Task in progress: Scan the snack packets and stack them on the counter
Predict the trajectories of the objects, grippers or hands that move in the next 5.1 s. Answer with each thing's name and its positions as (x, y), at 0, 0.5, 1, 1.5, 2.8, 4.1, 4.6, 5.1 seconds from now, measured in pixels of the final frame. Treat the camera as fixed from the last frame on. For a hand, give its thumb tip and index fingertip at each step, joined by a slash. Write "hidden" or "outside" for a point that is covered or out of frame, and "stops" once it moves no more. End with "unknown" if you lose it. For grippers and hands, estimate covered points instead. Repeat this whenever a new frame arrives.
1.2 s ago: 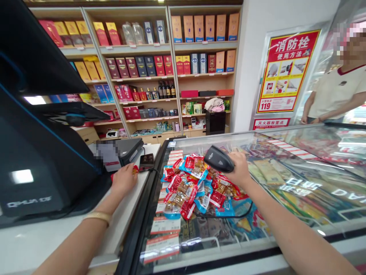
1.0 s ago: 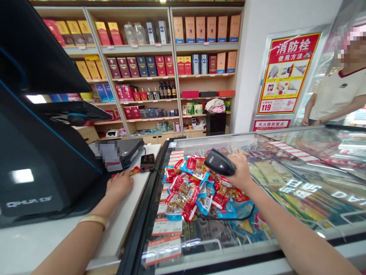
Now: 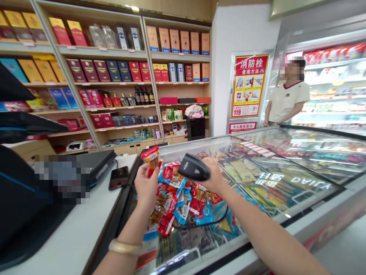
black handheld barcode scanner: (194, 168) (191, 168) (198, 162) (197, 165) (201, 161) (189, 173) (199, 167) (201, 160)
red snack packet: hidden hidden hidden hidden (163, 182) (152, 167) (83, 201) (86, 200)
left hand: (157, 166)/(152, 165) (161, 170)/(157, 169) (168, 182)/(167, 169) (171, 178)/(169, 167) (153, 190)/(165, 178) (151, 177)/(151, 174) (77, 207)/(77, 210) (140, 169)/(132, 155)
right hand: (192, 178)/(195, 169) (190, 179)/(192, 169) (197, 171)/(200, 164) (197, 172)/(200, 167) (200, 167)/(204, 163) (190, 182)/(192, 177) (196, 176)/(199, 169) (198, 167)/(202, 164)

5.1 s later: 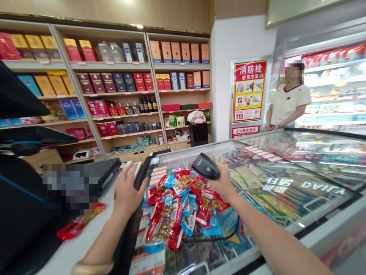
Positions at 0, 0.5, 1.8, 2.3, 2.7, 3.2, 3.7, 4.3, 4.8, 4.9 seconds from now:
black handheld barcode scanner: (206, 167) (206, 165) (201, 171) (202, 170) (205, 166) (204, 168) (196, 184) (187, 195) (189, 192) (193, 188)
red snack packet: hidden (187, 174) hidden (93, 205) (91, 213) stops
blue snack packet: hidden hidden (178, 189) (178, 189) (178, 189) (169, 185) (148, 184) (153, 189) (151, 187) (154, 186)
left hand: (145, 178)/(138, 163) (187, 183)/(191, 178) unknown
right hand: (203, 175)/(207, 171) (205, 174)/(209, 171) (199, 182)/(202, 177) (202, 179)/(205, 175) (203, 174)/(208, 173) (201, 177)/(207, 174) (198, 191)/(198, 184) (192, 203)/(190, 192) (194, 200)/(192, 190) (197, 196)/(194, 187)

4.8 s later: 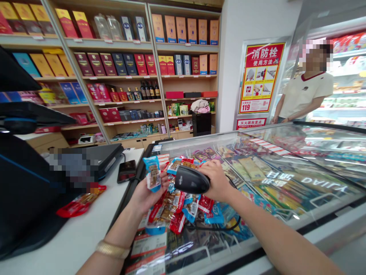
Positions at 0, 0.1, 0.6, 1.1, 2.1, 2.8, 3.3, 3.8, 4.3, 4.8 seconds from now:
black handheld barcode scanner: (192, 180) (195, 176) (201, 168) (201, 166) (203, 164) (197, 167) (199, 166) (202, 165) stops
blue snack packet: (153, 173) (156, 173) (83, 187) (74, 203) stops
red snack packet: hidden hidden hidden hidden (155, 158) (169, 154) (161, 154) (111, 177) (68, 197) (68, 197)
left hand: (161, 176)/(162, 167) (151, 174)/(153, 167) (85, 185)/(72, 192) (150, 162)/(147, 157) (146, 154)/(146, 160) (159, 153)/(159, 159) (158, 156)/(154, 159) unknown
right hand: (197, 188)/(194, 178) (200, 184)/(197, 176) (203, 176)/(203, 169) (200, 174)/(205, 168) (199, 173)/(206, 169) (196, 178)/(202, 173) (198, 177)/(203, 171) (198, 174)/(204, 169) stops

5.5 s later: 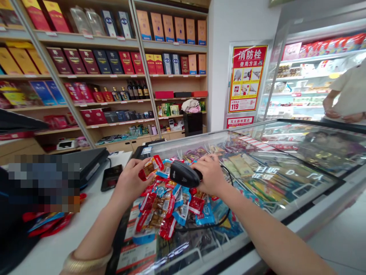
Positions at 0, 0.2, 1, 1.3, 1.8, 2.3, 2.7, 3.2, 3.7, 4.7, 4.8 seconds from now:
black handheld barcode scanner: (185, 174) (185, 175) (191, 170) (195, 163) (192, 164) (188, 169) (188, 170) (190, 169) (193, 165) (192, 167) (191, 168)
red snack packet: (150, 167) (151, 168) (43, 206) (18, 233) stops
blue snack packet: hidden hidden (164, 170) (164, 170) (163, 169) (153, 155) (156, 155) (112, 180) (109, 182) (105, 186) (105, 186)
left hand: (153, 173)/(151, 160) (153, 173)/(152, 160) (62, 200)/(39, 209) (113, 171)/(110, 169) (162, 165)/(156, 173) (151, 156)/(146, 164) (153, 157)/(149, 165) (107, 177)/(103, 185) (114, 178)/(113, 171) (137, 165)/(132, 171) (137, 166)/(131, 171)
right hand: (192, 179)/(190, 172) (192, 179)/(189, 173) (195, 175)/(195, 169) (196, 171)/(198, 163) (196, 172)/(197, 164) (191, 179)/(193, 171) (191, 179)/(192, 172) (193, 178)/(193, 169) stops

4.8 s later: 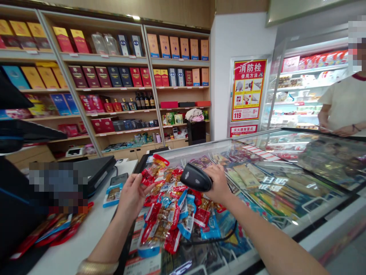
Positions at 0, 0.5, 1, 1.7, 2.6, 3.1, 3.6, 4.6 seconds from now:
black handheld barcode scanner: (196, 178) (187, 194) (189, 193) (194, 182) (194, 182) (189, 190) (191, 190) (194, 183)
red snack packet: (154, 170) (139, 189) (120, 195) (100, 202) (95, 207) (95, 207) (95, 207) hidden
blue snack packet: hidden hidden hidden hidden (146, 183) (146, 180) (144, 185) (102, 191)
left hand: (144, 174)/(138, 180) (152, 178)/(145, 186) unknown
right hand: (198, 186)/(200, 178) (192, 199)/(190, 190) (193, 199)/(191, 189) (199, 190)/(197, 182) (198, 189)/(197, 181) (194, 197)/(193, 187) (194, 197)/(192, 187) (200, 191)/(198, 184)

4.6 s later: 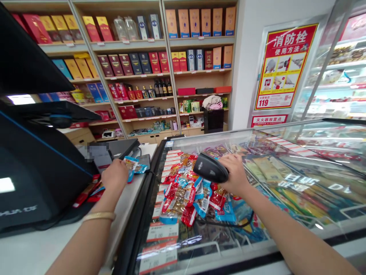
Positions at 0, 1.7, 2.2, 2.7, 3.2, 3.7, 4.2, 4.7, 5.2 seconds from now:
black handheld barcode scanner: (210, 168) (213, 165) (209, 169) (209, 169) (216, 162) (217, 160) (219, 156) stops
blue snack packet: (129, 166) (127, 180) stops
red snack packet: hidden (164, 153) (167, 159) (167, 159) (156, 155) (107, 177) (112, 178) (108, 180) (108, 180)
blue snack packet: hidden hidden hidden hidden hidden hidden hidden (181, 181) (170, 163)
left hand: (125, 162)/(126, 168) (170, 158)/(165, 157) (173, 162)/(168, 157) (173, 163)/(168, 158) (154, 163)/(150, 166) (106, 178)/(102, 183) (109, 172)/(104, 172) (185, 186)/(183, 175) (171, 167)/(170, 168)
right hand: (216, 177)/(214, 169) (213, 174)/(215, 168) (208, 179)/(211, 173) (208, 179)/(211, 173) (212, 171)/(217, 166) (214, 169)/(218, 161) (216, 166)/(220, 160) stops

